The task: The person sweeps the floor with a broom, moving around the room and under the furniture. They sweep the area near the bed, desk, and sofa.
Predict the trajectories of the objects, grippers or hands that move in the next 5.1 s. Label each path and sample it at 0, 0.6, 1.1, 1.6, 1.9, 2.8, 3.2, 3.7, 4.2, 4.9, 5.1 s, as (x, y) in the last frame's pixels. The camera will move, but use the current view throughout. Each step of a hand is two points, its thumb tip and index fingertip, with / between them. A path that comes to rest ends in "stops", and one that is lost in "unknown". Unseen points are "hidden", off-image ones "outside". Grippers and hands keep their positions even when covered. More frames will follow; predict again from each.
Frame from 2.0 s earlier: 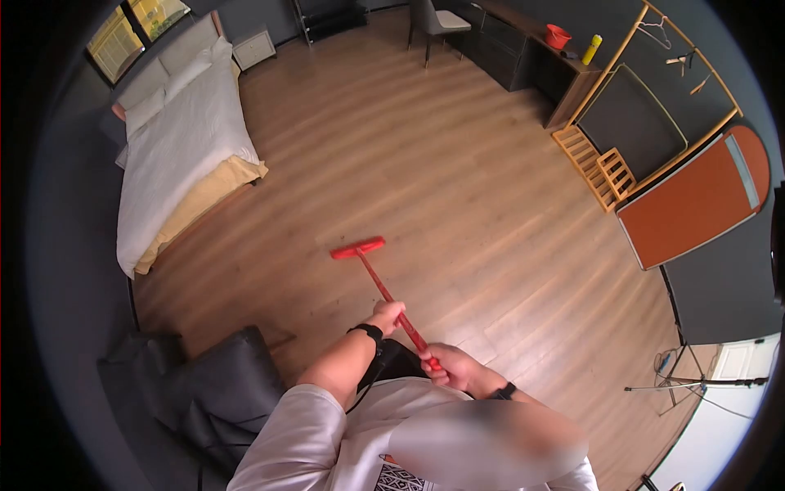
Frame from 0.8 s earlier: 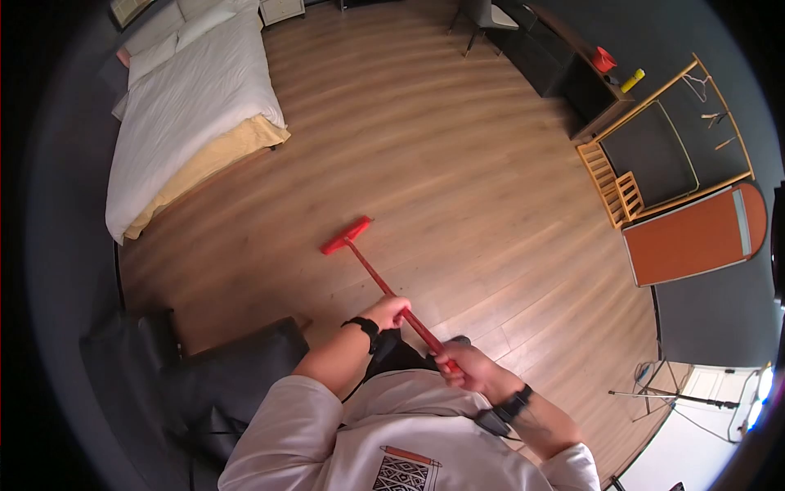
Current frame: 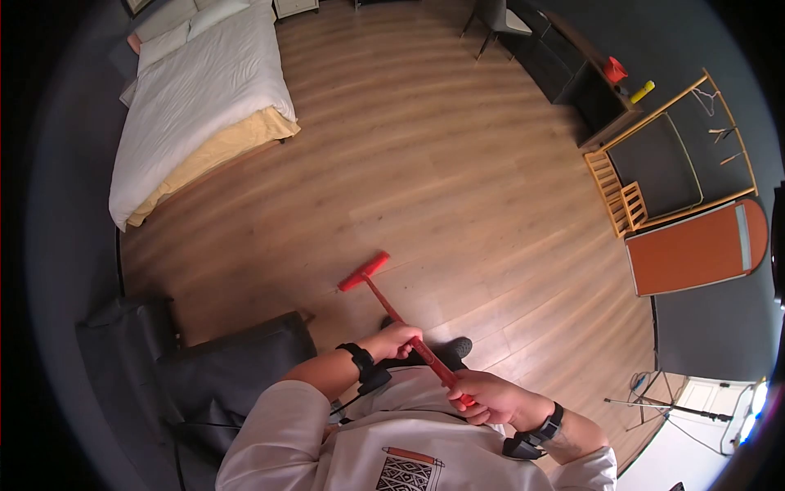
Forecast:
red broom: (389, 308) (355, 310) (390, 321) (442, 311) (529, 286) (556, 254) (585, 218) (614, 234) (637, 242) (659, 247) (660, 235)
left hand: (422, 337)/(414, 339) (392, 335)/(383, 336) (426, 344)/(418, 347) (467, 323)/(462, 329) (538, 302)/(536, 304) (561, 279)/(561, 278) (584, 248)/(582, 248) (612, 263)/(613, 265) (628, 263)/(628, 266) (653, 269)/(654, 269) (654, 255)/(653, 257)
right hand: (452, 394)/(451, 389) (422, 373)/(427, 371) (479, 386)/(481, 381) (511, 331)/(512, 336) (588, 307)/(589, 310) (611, 271)/(613, 275) (632, 249)/(631, 251) (654, 265)/(652, 266) (667, 275)/(666, 275) (681, 272)/(682, 274) (682, 262)/(684, 263)

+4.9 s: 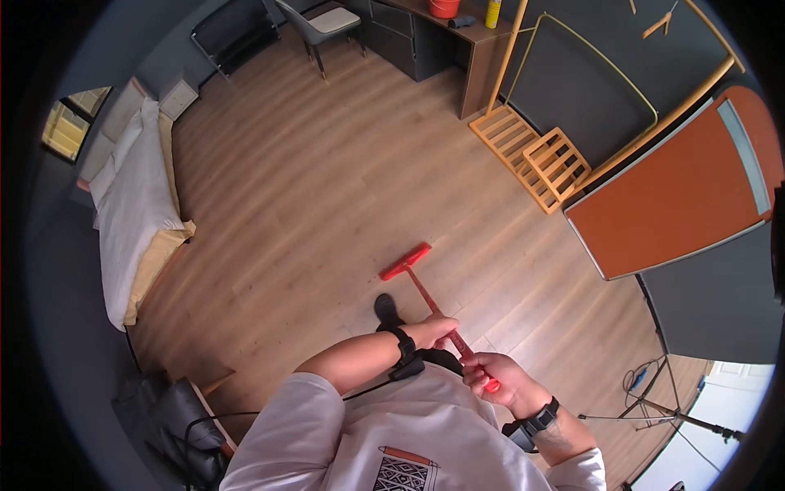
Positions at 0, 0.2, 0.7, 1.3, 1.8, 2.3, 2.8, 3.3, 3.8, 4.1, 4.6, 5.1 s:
red broom: (428, 300) (427, 276) (442, 238) (453, 189) (507, 190) (545, 167) (562, 151) (530, 122) (554, 141) (564, 142) (613, 185) (617, 190)
left hand: (458, 328)/(453, 331) (457, 302)/(451, 307) (477, 279)/(469, 286) (484, 225)/(480, 229) (533, 225)/(532, 232) (566, 200)/(565, 202) (585, 192)/(582, 194) (561, 155)/(557, 159) (579, 182)/(575, 182) (586, 176)/(583, 180) (622, 214)/(622, 215) (621, 219)/(622, 221)
right hand: (467, 359)/(473, 363) (467, 339)/(475, 341) (488, 293)/(488, 295) (498, 241)/(492, 240) (552, 220)/(555, 222) (586, 205)/(586, 205) (606, 180)/(610, 181) (578, 154)/(573, 155) (599, 172)/(601, 172) (610, 175)/(611, 174) (645, 212)/(646, 212) (646, 228)/(648, 227)

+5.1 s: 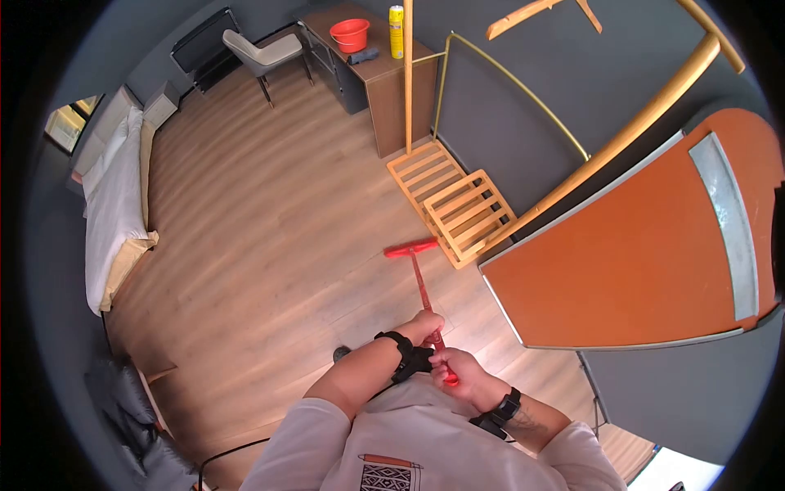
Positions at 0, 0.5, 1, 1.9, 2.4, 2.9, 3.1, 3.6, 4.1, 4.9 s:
red broom: (423, 292) (417, 302) (372, 301) (335, 335) (314, 335) (287, 358) (284, 336) (274, 351) (264, 320) (235, 351)
left hand: (443, 324)/(440, 328) (442, 333)/(435, 338) (393, 335)/(396, 343) (341, 400)/(335, 408) (312, 398)/(308, 400) (271, 428)/(268, 428) (272, 411)/(268, 409) (251, 425)/(247, 427) (249, 390)/(246, 391) (232, 409)/(227, 412)
right hand: (433, 359)/(439, 358) (430, 370)/(439, 368) (386, 339)/(393, 358) (341, 359)/(341, 357) (321, 353)/(320, 353) (294, 378)/(298, 371) (291, 361)/(292, 359) (280, 389)/(283, 395) (273, 353)/(273, 358) (251, 371)/(255, 376)

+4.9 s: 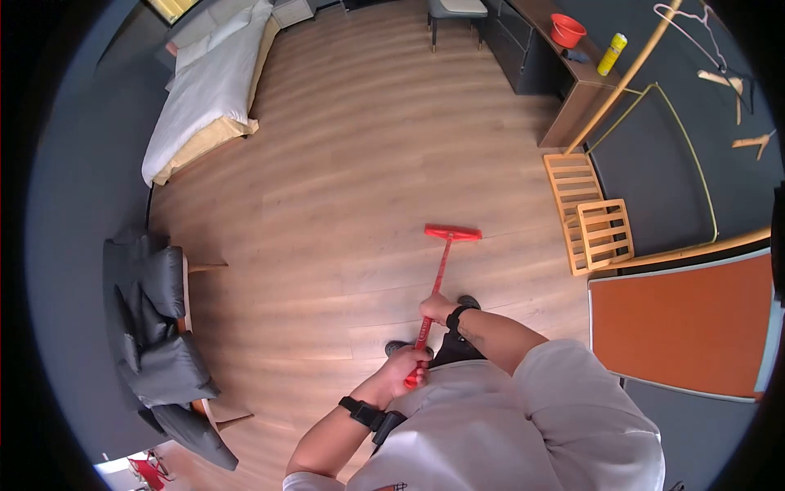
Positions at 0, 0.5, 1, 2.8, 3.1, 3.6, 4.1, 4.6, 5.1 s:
red broom: (438, 281) (374, 339) (349, 329) (285, 287) (290, 265) (266, 293) (251, 296) (226, 322) (222, 304)
left hand: (430, 356)/(421, 358) (354, 409)/(346, 411) (336, 392)/(333, 392) (238, 357)/(240, 352) (245, 343)/(246, 337) (223, 363)/(225, 361) (213, 356)/(215, 352) (196, 382)/(199, 380) (193, 363)/(197, 361)
right hand: (422, 309)/(425, 316) (368, 360)/(373, 364) (350, 349)/(352, 349) (284, 337)/(284, 342) (289, 315)/(291, 315) (259, 340)/(261, 342) (254, 332)/(255, 331) (227, 356)/(229, 359) (217, 337)/(221, 339)

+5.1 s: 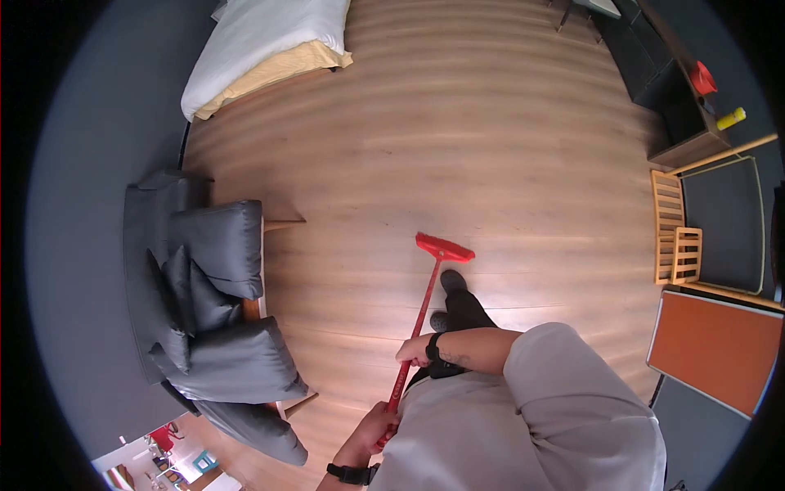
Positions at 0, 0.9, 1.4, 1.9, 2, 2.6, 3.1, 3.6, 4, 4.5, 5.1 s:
red broom: (421, 318) (392, 295) (356, 266) (287, 303) (279, 301) (260, 281) (256, 242) (254, 257) (254, 238) (258, 260) (249, 284)
left hand: (399, 419)/(396, 411) (370, 394)/(369, 391) (328, 355)/(324, 352) (249, 375)/(250, 372) (244, 369)/(247, 365) (226, 342)/(228, 338) (228, 300)/(230, 297) (222, 314)/(225, 312) (224, 300)/(229, 297) (230, 308)/(232, 307) (231, 342)/(230, 342)
right hand: (402, 362)/(409, 364) (374, 347)/(383, 346) (347, 306)/(354, 306) (285, 338)/(291, 338) (284, 332)/(287, 331) (267, 315)/(273, 315) (270, 277)/(269, 275) (263, 294)/(268, 295) (260, 272)/(264, 270) (267, 287)/(269, 287) (267, 313)/(270, 314)

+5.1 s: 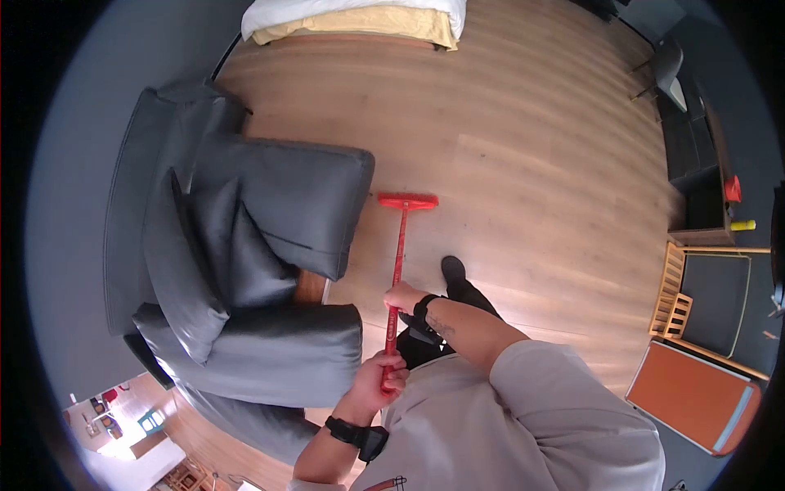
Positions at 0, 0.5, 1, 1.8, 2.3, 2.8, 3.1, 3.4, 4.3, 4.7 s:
red broom: (397, 270) (357, 322) (363, 323) (472, 334) (550, 349) (543, 362) (466, 355) (480, 376) (448, 396) (470, 403)
left hand: (398, 360)/(393, 359) (349, 420)/(343, 414) (383, 364)/(382, 376) (479, 357)/(477, 356) (540, 374)/(540, 374) (534, 371)/(531, 373) (468, 354)/(468, 359) (483, 382)/(481, 382) (465, 399)/(463, 401) (486, 408)/(484, 408)
right hand: (387, 308)/(390, 309) (357, 353)/(358, 354) (377, 353)/(380, 355) (493, 398)/(500, 401) (556, 406)/(561, 410) (558, 416)/(563, 418) (506, 395)/(509, 396) (511, 422)/(516, 424) (492, 441)/(493, 443) (516, 461)/(518, 459)

